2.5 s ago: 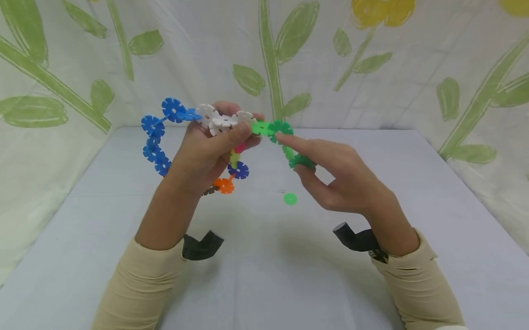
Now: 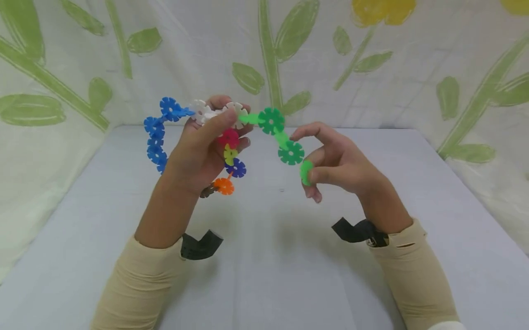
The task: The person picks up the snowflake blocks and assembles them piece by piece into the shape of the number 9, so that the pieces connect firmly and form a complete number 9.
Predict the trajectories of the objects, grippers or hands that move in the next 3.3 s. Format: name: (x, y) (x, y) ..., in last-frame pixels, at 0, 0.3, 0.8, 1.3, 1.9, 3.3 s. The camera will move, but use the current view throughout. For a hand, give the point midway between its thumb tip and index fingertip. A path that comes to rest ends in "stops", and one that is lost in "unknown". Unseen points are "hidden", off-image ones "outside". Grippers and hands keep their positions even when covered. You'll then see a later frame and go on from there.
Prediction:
multicolored snowflake block chain: (214, 115) (220, 121) (219, 119) (219, 120) (220, 124) hidden
dark green snowflake block: (291, 153) (292, 169) (293, 163) (295, 165) (298, 174) hidden
light green snowflake block: (307, 172) (300, 189) (302, 186) (301, 188) (302, 194) hidden
left hand: (231, 108) (234, 117) (233, 115) (234, 118) (236, 122) unknown
right hand: (295, 160) (295, 162) (295, 164) (296, 171) (300, 182) unknown

